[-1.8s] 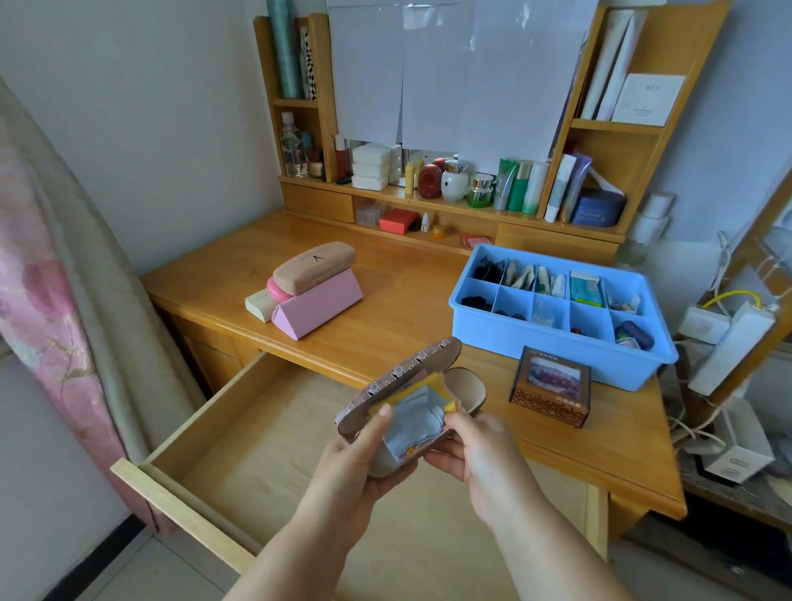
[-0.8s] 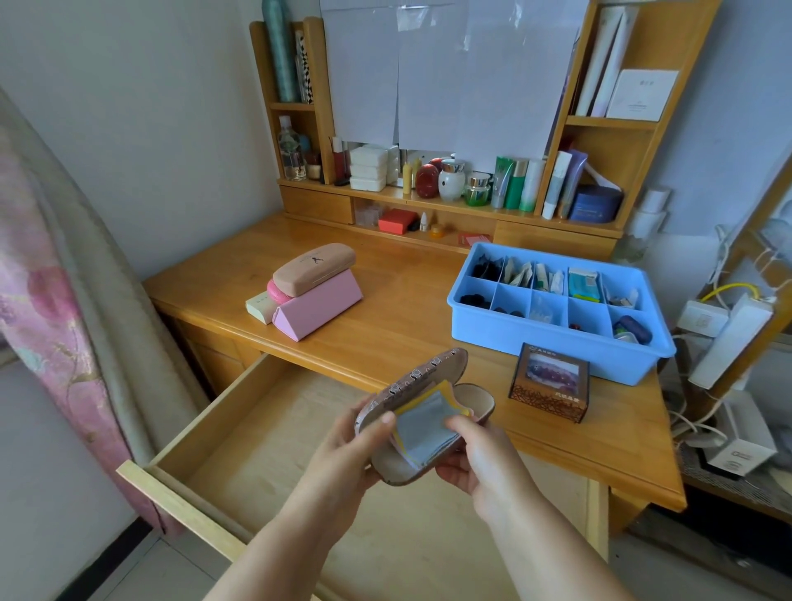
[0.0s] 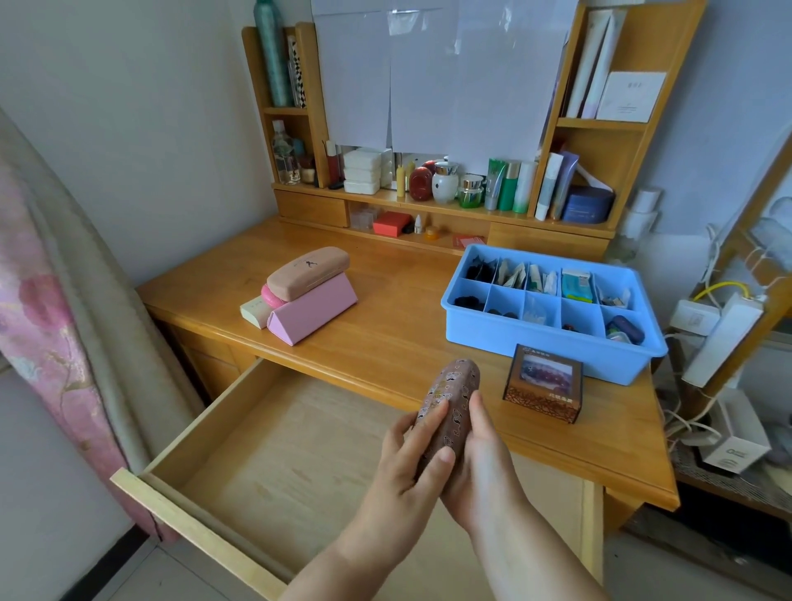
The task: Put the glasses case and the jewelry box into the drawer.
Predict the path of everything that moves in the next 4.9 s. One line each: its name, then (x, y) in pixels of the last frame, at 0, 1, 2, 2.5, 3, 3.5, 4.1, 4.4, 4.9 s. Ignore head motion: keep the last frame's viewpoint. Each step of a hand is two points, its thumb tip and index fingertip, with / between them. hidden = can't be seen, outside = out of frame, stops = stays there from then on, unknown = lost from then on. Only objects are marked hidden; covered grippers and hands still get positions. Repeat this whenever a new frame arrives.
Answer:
brown patterned glasses case: (447, 415) (235, 439) (228, 427) stops
tan glasses case with logo: (308, 271) (308, 271) (314, 265) (292, 448) (264, 453) (257, 476) (255, 463) stops
bright pink oval glasses case: (272, 296) (272, 296) (272, 296) (272, 296) (272, 296) (272, 296) (272, 296) (305, 276) (263, 262)
left hand: (447, 452)/(442, 398) (226, 474)/(231, 423) (318, 279)/(302, 252) (300, 471)/(289, 425) (268, 480)/(253, 439) (289, 443)/(286, 413) (280, 280)/(265, 264) (309, 287)/(292, 274) (268, 277)/(247, 246)
right hand: (466, 386)/(415, 402) (384, 371)/(383, 354) (376, 366)/(379, 347) stops

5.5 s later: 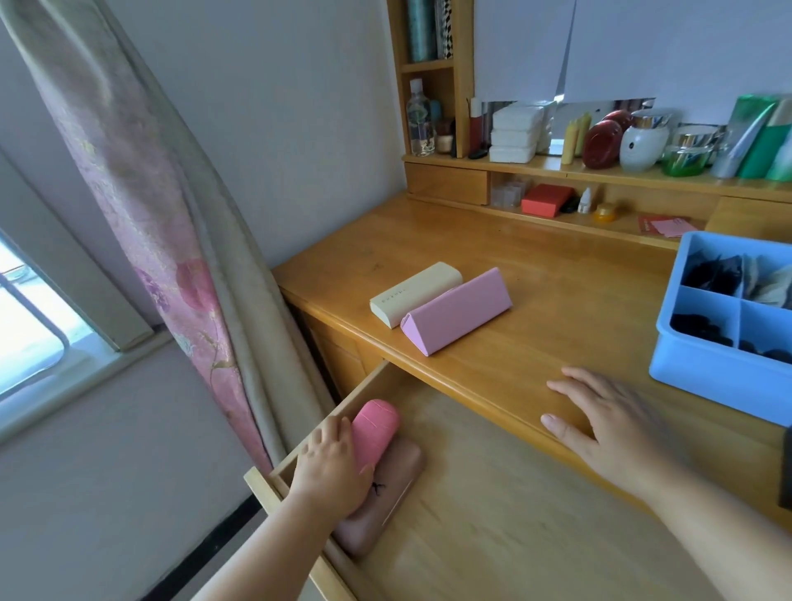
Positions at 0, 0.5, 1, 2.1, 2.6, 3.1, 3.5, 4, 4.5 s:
bright pink oval glasses case: (364, 439) (361, 436) hidden (342, 445) stops
cream glasses case: (415, 291) (415, 291) (415, 291) (370, 311) (383, 466) (374, 474) (367, 480) stops
lilac triangular glasses case: (457, 311) (457, 311) (457, 311) (457, 311) (457, 311) (457, 311) (457, 311) (457, 330) (472, 522)
left hand: (371, 461)/(349, 412) (352, 467)/(371, 414) (380, 433)/(392, 412) (367, 357)/(359, 310) (368, 511)/(366, 457) (417, 464)/(431, 436) (416, 371)/(411, 350) (441, 351)/(430, 319) (395, 461)/(390, 414)
right hand: (546, 414)/(546, 380) (549, 415)/(544, 379) (550, 414)/(544, 379) (546, 411)/(546, 376) (547, 413)/(546, 378) (547, 414)/(545, 378) (544, 413)/(546, 376) (547, 415)/(550, 369) (503, 529)/(512, 505)

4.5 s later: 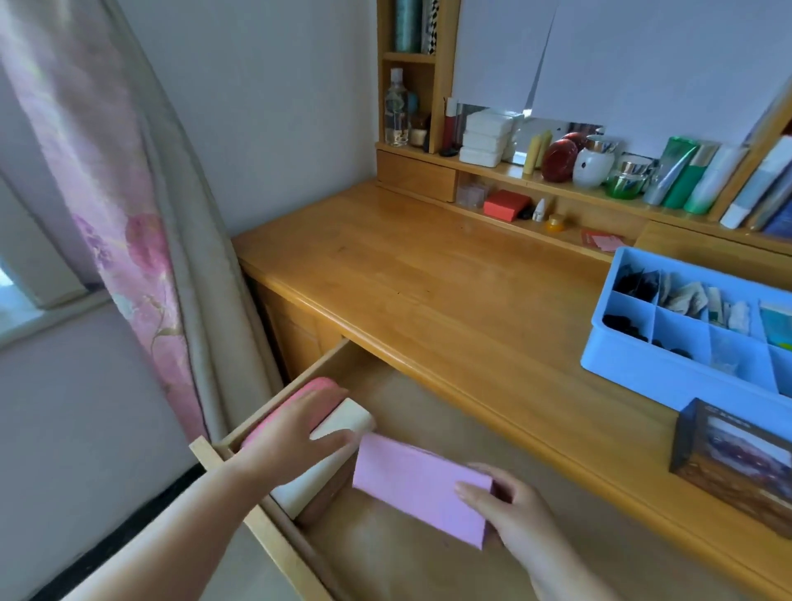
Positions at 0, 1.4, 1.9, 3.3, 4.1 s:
lilac triangular glasses case: (421, 488) (380, 404) (371, 415) stops
small brown jewelry box: (738, 462) (738, 462) (738, 462) outside outside
left hand: (352, 432)/(349, 389) (344, 464)/(373, 405) (351, 473)/(376, 408) outside/(587, 526) outside
right hand: (448, 493)/(457, 474) (401, 425)/(405, 400) (405, 456)/(423, 409) outside/(672, 577) outside

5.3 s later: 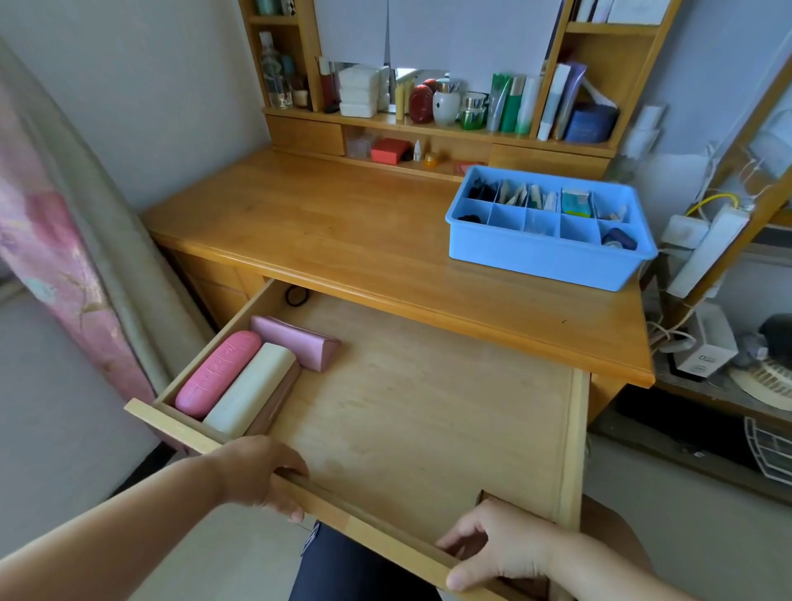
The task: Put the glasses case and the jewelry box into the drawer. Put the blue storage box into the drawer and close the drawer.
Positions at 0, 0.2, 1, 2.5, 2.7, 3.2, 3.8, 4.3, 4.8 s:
blue divided storage box: (549, 224) (549, 224) (549, 224) (549, 224) (549, 224) (549, 224) (543, 244) (530, 255) (499, 330)
wide wooden drawer: (390, 424) (393, 424) (365, 410) stops
black hair tie: (297, 295) (297, 295) hidden (514, 191) hidden hidden hidden hidden hidden
left hand: (308, 520)/(309, 473) (320, 486)/(308, 474) (317, 309)/(312, 297) (438, 275)/(442, 251) (438, 274)/(442, 250) (474, 199)/(477, 185) (485, 196)/(483, 205) (449, 209)/(459, 214) (388, 292)/(407, 295)
right hand: (442, 589)/(429, 549) (440, 561)/(430, 545) (448, 443)/(450, 412) (521, 167)/(505, 157) (475, 191)/(467, 183) (638, 220)/(634, 212) (634, 217)/(637, 203) (638, 227)/(626, 218) (637, 316)/(632, 293)

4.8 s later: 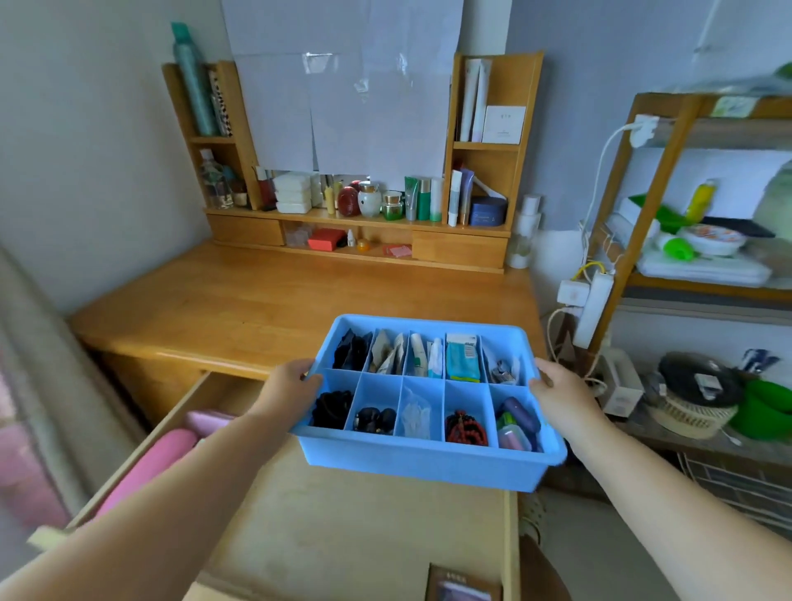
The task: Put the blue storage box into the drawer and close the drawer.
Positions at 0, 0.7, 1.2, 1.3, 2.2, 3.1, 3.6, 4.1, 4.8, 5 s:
blue divided storage box: (428, 398) (360, 515) (381, 466) (386, 459) (403, 483) (412, 435) stops
wide wooden drawer: (328, 514) (328, 514) (328, 514) (328, 514) (328, 514) (331, 504) (351, 469) (347, 463) (371, 546) (375, 545)
left hand: (316, 376)/(333, 377) (237, 474)/(252, 475) (287, 441)/(295, 429) (295, 431)/(303, 418) (303, 467)/(304, 434) (219, 574)/(203, 588) (258, 471)/(243, 496) (273, 450)/(258, 472) (279, 465)/(274, 478) (227, 472)/(250, 459)
right hand: (531, 374)/(528, 353) (480, 511)/(464, 482) (472, 464)/(465, 424) (473, 455)/(464, 421) (487, 511)/(493, 526) outside (385, 564)/(372, 529) (394, 527)/(381, 498) (420, 497)/(424, 517) (395, 525)/(412, 514)

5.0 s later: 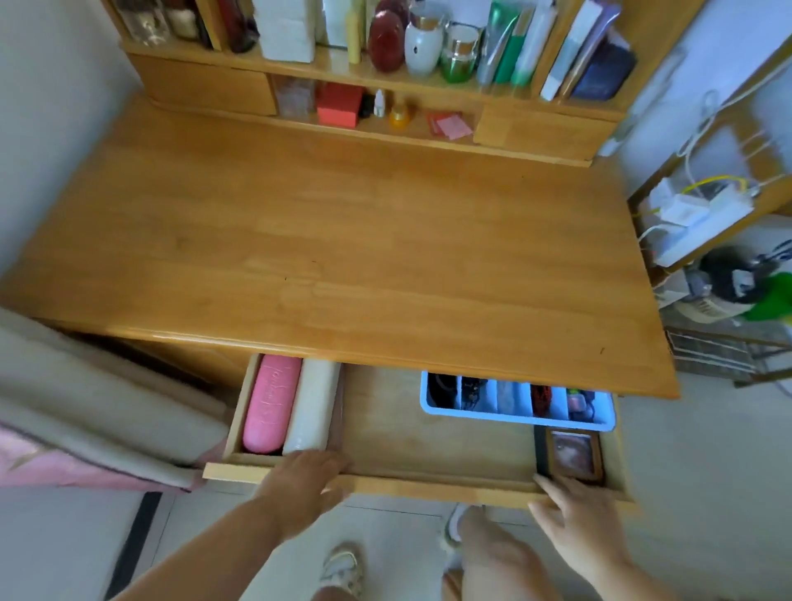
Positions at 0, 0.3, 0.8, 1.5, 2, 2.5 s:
wide wooden drawer: (423, 425) (427, 427) (434, 433) (436, 398) (435, 402) hidden
left hand: (353, 479)/(360, 448) (337, 482)/(345, 448) (282, 462)/(281, 470) (292, 403)/(292, 401) (259, 351)/(274, 381) (270, 319)/(280, 354)
right hand: (530, 500)/(533, 479) (535, 493)/(539, 473) (598, 483)/(582, 497) (599, 405)/(584, 423) unknown

